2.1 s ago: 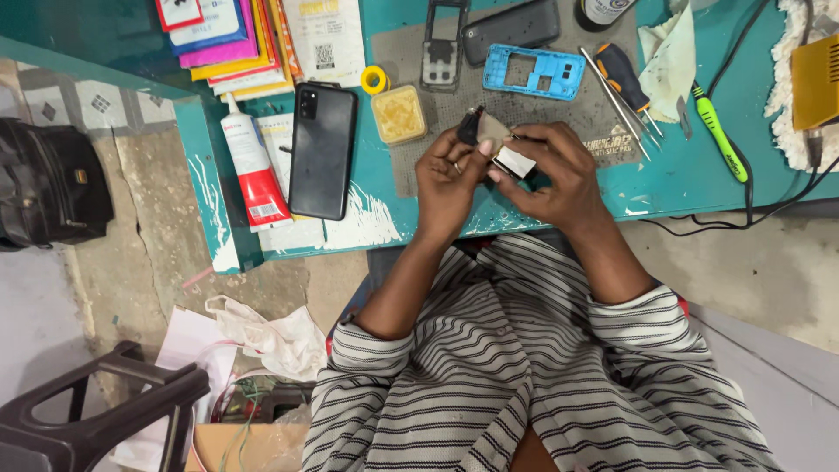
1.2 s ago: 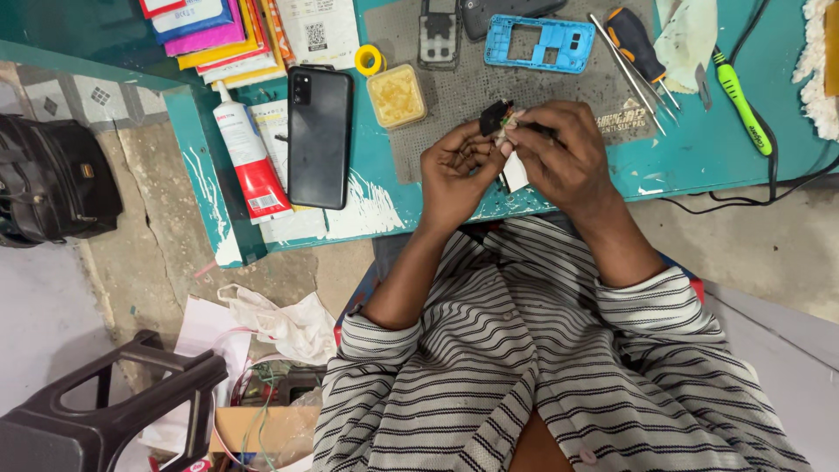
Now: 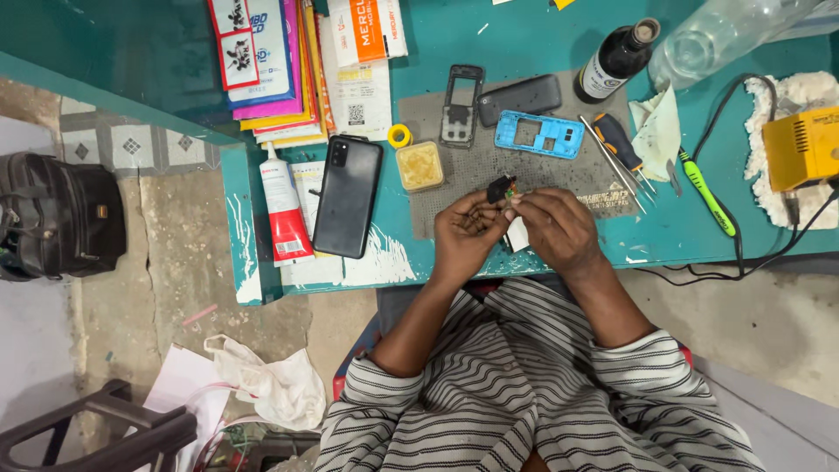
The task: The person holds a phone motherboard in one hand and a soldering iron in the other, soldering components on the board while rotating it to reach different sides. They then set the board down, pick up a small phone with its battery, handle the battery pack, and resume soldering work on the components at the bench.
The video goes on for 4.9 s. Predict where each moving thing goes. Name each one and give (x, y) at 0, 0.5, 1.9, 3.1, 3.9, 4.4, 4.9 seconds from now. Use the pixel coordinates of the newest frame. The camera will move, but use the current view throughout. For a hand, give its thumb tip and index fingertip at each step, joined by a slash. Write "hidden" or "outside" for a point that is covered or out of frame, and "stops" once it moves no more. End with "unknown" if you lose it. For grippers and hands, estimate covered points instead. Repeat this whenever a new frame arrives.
phone motherboard with white-backed screen: (513, 214) (511, 214) (505, 215) (503, 196) (508, 198) (515, 220) (516, 215)
left hand: (508, 214)/(504, 192) (509, 217)/(502, 197) (501, 218)/(495, 195) (498, 201)/(493, 179) (498, 198)/(491, 175) (505, 217)/(500, 191) (505, 214)/(498, 190)
right hand: (520, 207)/(517, 200) (513, 212)/(515, 198) (517, 215)/(519, 213) (511, 201)/(514, 189) (573, 231)/(602, 221) unknown

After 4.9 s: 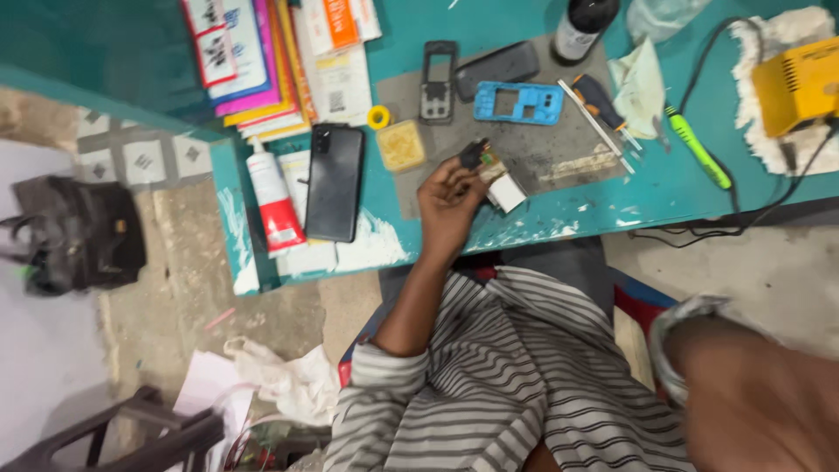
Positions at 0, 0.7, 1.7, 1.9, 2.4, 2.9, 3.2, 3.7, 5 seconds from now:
phone motherboard with white-backed screen: (496, 178) (505, 150) (514, 177) (513, 177) (511, 180) (500, 167) (500, 170) (505, 171) (485, 189)
left hand: (485, 178)/(476, 154) (496, 155)/(495, 128) (502, 194)/(504, 165) (502, 192)/(504, 163) (498, 194)/(497, 168) (479, 171)/(465, 145) (471, 168)/(455, 136) (489, 170)/(475, 137) (469, 177)/(462, 159)
right hand: (719, 395)/outside (516, 178)/(520, 146) (525, 210)/(529, 176) (525, 209)/(529, 175) (521, 210)/(525, 175) (515, 192)/(516, 161) (516, 192)/(519, 160) (517, 197)/(521, 163) (491, 202)/(497, 166)

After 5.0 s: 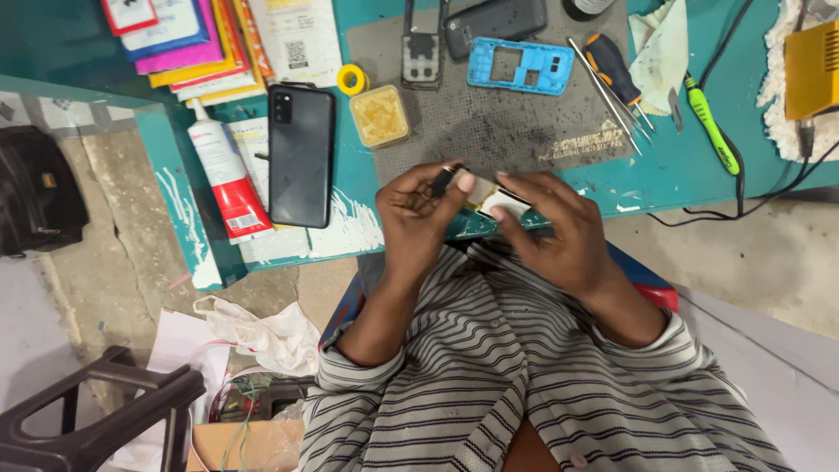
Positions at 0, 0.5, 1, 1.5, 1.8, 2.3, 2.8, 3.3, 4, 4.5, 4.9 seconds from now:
phone motherboard with white-backed screen: (485, 197) (492, 163) (492, 147) (488, 144) (485, 143) (484, 141) (480, 146) (478, 154) stops
small metal scalpel blade: (675, 108) (675, 108) (675, 108) (675, 108) (675, 108) (675, 108) (675, 108) (666, 106) (647, 95) (631, 85) (415, 111)
left hand: (465, 179)/(457, 156) (471, 151)/(453, 134) (475, 136)/(461, 119) (475, 158)/(477, 134) (471, 169)/(478, 139) (477, 174)/(482, 140) (476, 181)/(479, 146) (503, 197)/(474, 152) (499, 186)/(480, 146) stops
right hand: (492, 214)/(501, 175) (502, 186)/(507, 149) (497, 176)/(505, 149) (491, 177)/(497, 154) (488, 175)/(492, 152) (489, 177)/(492, 153) (503, 184)/(508, 158) (682, 131)/(683, 120) (680, 132)/(674, 130) (659, 124)/(633, 96) (434, 123)/(421, 111)

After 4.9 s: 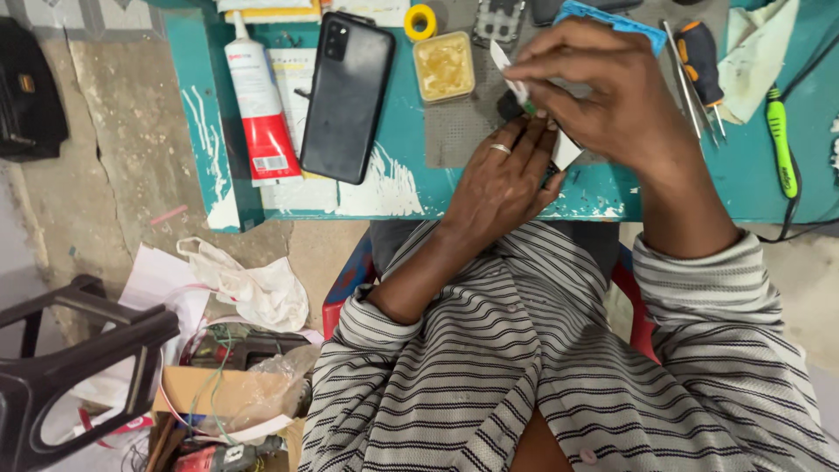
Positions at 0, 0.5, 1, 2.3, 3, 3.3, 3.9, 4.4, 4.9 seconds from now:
phone motherboard with white-backed screen: (551, 134) (551, 154) (549, 155) (549, 129) (547, 125) (547, 126) (548, 126) (548, 127) (553, 131)
small metal scalpel blade: (509, 72) (431, 50) (424, 56) (620, 142) (559, 123) (558, 121) (561, 117) (560, 115) (612, 105)
left hand: (560, 172)/(548, 126) (557, 171)/(544, 134) (555, 170)/(541, 139) (531, 190)/(547, 140) (542, 181)/(546, 142) stops
right hand: (525, 90)/(517, 73) (442, 47)/(449, 38) (433, 52)/(445, 41) (618, 131)/(628, 126) (580, 145)/(579, 136) (580, 139)/(576, 131) (587, 132)/(583, 124) (583, 128)/(582, 121) (624, 129)/(628, 118)

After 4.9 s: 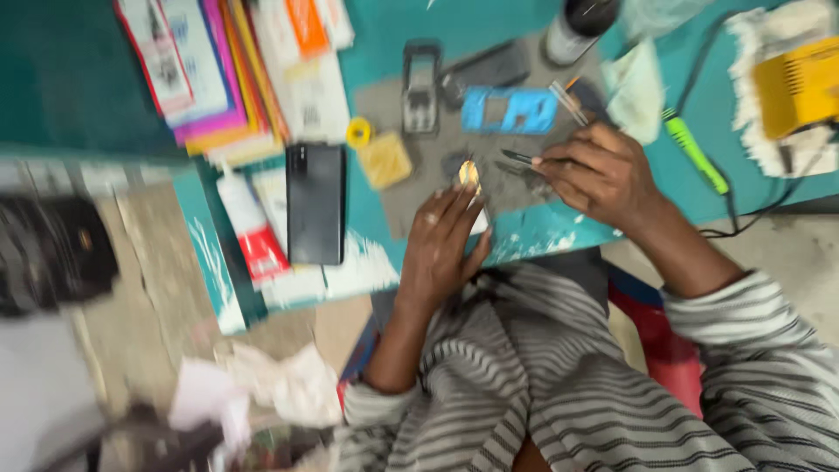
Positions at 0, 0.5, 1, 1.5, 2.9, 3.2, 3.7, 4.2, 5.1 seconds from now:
phone motherboard with white-backed screen: (472, 190) (478, 218) (497, 225) (515, 244) (484, 209) (464, 204) (447, 197) (458, 199) (447, 185)
yellow-handled soldering iron: hidden outside outside (706, 248) (750, 219) (663, 206) (606, 185) (578, 203) (555, 197)
left hand: (487, 229)/(479, 198) (483, 242)/(474, 214) (510, 260)/(486, 220) (718, 281)/(715, 249) (495, 232)/(456, 180) (447, 225)/(472, 187) (448, 220)/(452, 196) (461, 218)/(463, 198) (451, 206)/(457, 192)
right hand: (543, 171)/(541, 162) (705, 176)/(718, 175) outside (697, 271)/(685, 251) (780, 223)/(743, 221) (692, 206)/(664, 190) (579, 177)/(582, 164) (555, 195)/(567, 182) (538, 192)/(549, 184)

